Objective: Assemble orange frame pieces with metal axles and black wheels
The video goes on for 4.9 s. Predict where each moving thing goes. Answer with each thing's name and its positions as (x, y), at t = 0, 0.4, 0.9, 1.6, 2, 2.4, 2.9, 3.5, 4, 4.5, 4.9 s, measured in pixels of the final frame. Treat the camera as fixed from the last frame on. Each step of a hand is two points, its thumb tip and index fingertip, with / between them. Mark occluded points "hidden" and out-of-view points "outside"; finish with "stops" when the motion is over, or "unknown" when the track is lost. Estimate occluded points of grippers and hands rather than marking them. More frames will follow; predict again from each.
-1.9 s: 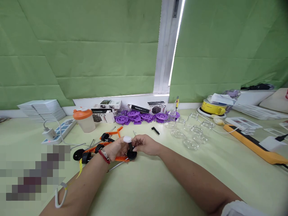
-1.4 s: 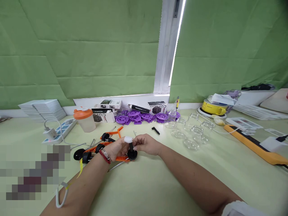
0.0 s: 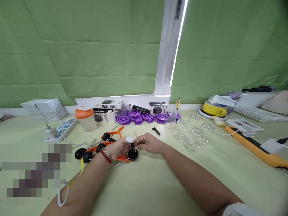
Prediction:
black wheel assembly with orange frame: (132, 154) (132, 153) (132, 153) (133, 153) (133, 153) (133, 141) (131, 132) (112, 128) (108, 137) stops
black wheel with metal axle: (80, 154) (80, 154) (80, 154) (80, 154) (80, 154) (80, 154) (80, 154) (80, 154) (80, 154) (80, 154) (71, 158)
left hand: (136, 140)/(139, 145) (135, 139)/(138, 145) (136, 138)/(139, 147) (135, 136)/(139, 146) (135, 135)/(141, 146) (129, 129)/(138, 132) (138, 141)/(131, 126) (112, 127)/(111, 125) (101, 135)/(98, 134) (81, 150)/(88, 146) (75, 156)/(81, 152)
right hand: (135, 150)/(133, 149) (136, 148)/(133, 148) (135, 150)/(134, 148) (136, 149)/(134, 148) (136, 148)/(134, 147) (138, 134)/(139, 141) (137, 143)/(138, 146) (134, 146)/(134, 137) (134, 152)/(132, 144) stops

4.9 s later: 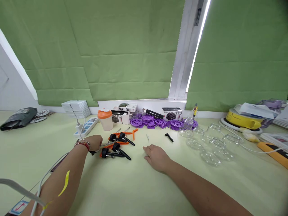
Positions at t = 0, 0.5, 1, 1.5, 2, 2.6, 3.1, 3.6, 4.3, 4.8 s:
black wheel with metal axle: (93, 151) (100, 141) (127, 128) (136, 135) (129, 133) (121, 130) (130, 134) (144, 139) (148, 143) (149, 146)
bent orange frame piece: (133, 133) (133, 133) (133, 133) (133, 133) (133, 133) (133, 131) (154, 127) (166, 134) (158, 141) (156, 142)
left hand: (95, 149)/(100, 147) (97, 140)/(97, 139) (130, 132)/(128, 124) (141, 135)/(138, 134) (135, 134)/(129, 131) (128, 131)/(123, 129) (135, 133)/(133, 132) (148, 142)/(146, 136) (153, 148)/(152, 140) (146, 137)/(153, 140)
right hand: (146, 157)/(143, 148) (146, 157)/(143, 148) (149, 146)/(148, 147) (153, 143)/(148, 139) (152, 147)/(148, 145) (132, 137)/(134, 136) (157, 132)/(157, 136) (164, 140)/(164, 142) (159, 144)/(160, 149) (158, 146)/(159, 151)

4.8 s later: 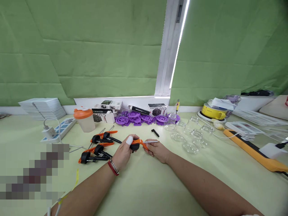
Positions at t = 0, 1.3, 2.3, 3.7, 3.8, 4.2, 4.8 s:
black wheel with metal axle: (135, 146) (122, 137) (138, 150) (139, 152) (138, 152) (138, 153) (127, 142)
bent orange frame piece: (142, 142) (126, 132) (144, 147) (144, 149) (134, 162) (132, 161) (129, 142)
short thin metal pin: hidden (136, 144) (138, 138) (138, 163) (137, 163) (134, 157) (131, 149)
left hand: (132, 136)/(139, 139) (120, 131)/(123, 130) (139, 139)/(143, 143) (147, 150)/(145, 150) (146, 150)/(143, 153) (144, 149)/(141, 154) (130, 136)/(130, 140)
right hand: (145, 143)/(146, 149) (139, 142)/(139, 142) (139, 133)/(139, 134) (142, 156)/(135, 155) (141, 156)/(134, 155) (140, 156)/(132, 154) (153, 134)/(155, 133)

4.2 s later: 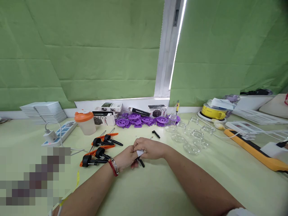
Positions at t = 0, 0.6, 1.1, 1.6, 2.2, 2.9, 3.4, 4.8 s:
black wheel with metal axle: (139, 155) (128, 144) (126, 142) (126, 141) (125, 140) (126, 141) (126, 141) (126, 134)
bent orange frame piece: (134, 163) (131, 144) (129, 132) (129, 131) (128, 132) (128, 133) (129, 133) (123, 130)
short thin metal pin: (136, 159) (132, 152) (130, 146) hidden hidden hidden hidden hidden
black plastic lever piece: (156, 134) (155, 133) (142, 143) stops
left hand: (145, 150)/(142, 156) (131, 138)/(131, 142) (127, 135)/(127, 139) (128, 134)/(128, 138) (133, 144)/(128, 140) (133, 144)/(128, 140) (134, 145)/(129, 140) (127, 138)/(128, 129)
right hand: (141, 158)/(133, 156) (154, 135)/(156, 134) (141, 145)/(140, 144) (140, 145)/(139, 144) (139, 145)/(139, 145) (139, 147)/(138, 146) (139, 146)/(139, 146) (138, 141)/(136, 139)

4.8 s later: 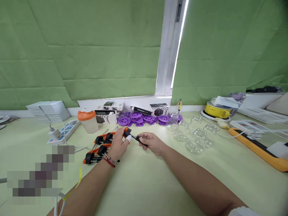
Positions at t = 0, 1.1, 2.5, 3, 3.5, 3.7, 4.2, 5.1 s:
black wheel with metal axle: (127, 132) (130, 140) (132, 143) (131, 143) (133, 138) (133, 138) (135, 139) (137, 139)
bent orange frame piece: (125, 128) (132, 154) (133, 161) (131, 162) (130, 134) (131, 134) (134, 136) hidden
black plastic lever piece: (141, 142) (141, 141) (139, 146) (137, 146) (139, 147) (138, 148) (142, 155) (142, 154)
left hand: (129, 136)/(129, 127) (135, 140)/(136, 139) (132, 149)/(135, 143) (134, 147)/(131, 134) (141, 152)/(132, 133) (139, 149)/(132, 133) (144, 159)/(135, 134) (146, 159)/(138, 133)
right hand: (139, 139)/(137, 138) (141, 138)/(139, 141) (138, 145)/(141, 148) (136, 144)/(138, 148) (136, 140)/(136, 146) (135, 142)/(136, 147) (134, 145)/(138, 148) (132, 144)/(137, 148)

